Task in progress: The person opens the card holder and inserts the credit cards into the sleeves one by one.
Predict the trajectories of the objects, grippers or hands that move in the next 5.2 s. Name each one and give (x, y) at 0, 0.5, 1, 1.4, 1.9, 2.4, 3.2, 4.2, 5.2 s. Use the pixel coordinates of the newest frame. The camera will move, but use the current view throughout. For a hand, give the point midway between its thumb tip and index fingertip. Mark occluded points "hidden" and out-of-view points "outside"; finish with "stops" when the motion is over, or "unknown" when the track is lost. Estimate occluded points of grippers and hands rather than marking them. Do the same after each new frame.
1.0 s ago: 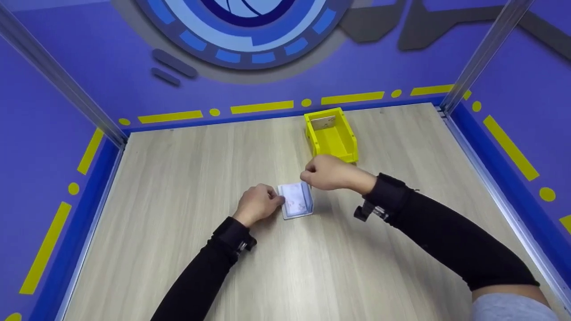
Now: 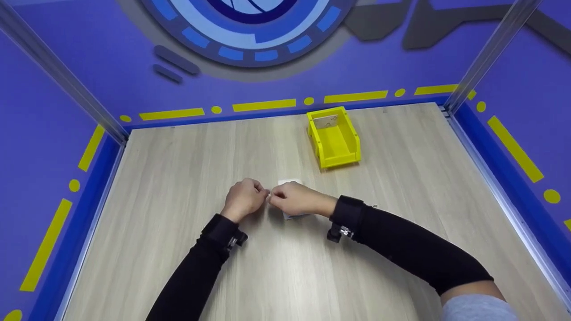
white card holder: (291, 197) (290, 197) (293, 199) (294, 199) (293, 197) (300, 187) (302, 183) (299, 197) (297, 198)
left hand: (269, 198) (269, 197) (282, 201) (281, 204) (282, 207) (283, 204) (284, 202) (283, 202) (283, 195)
right hand: (278, 205) (282, 210) (300, 201) (305, 195) (301, 193) (306, 182) (306, 186) (308, 193) (316, 206)

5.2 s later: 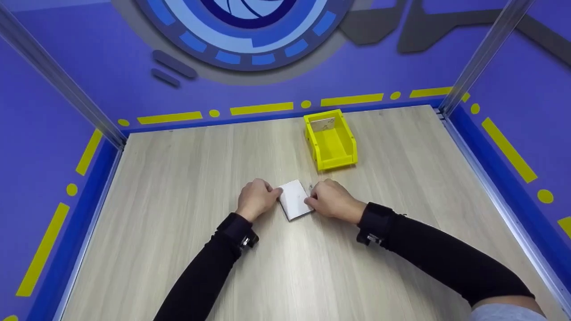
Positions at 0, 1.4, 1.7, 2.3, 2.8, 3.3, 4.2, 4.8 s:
left hand: (281, 197) (284, 211) stops
right hand: (314, 208) (316, 196) (307, 198) (300, 203) stops

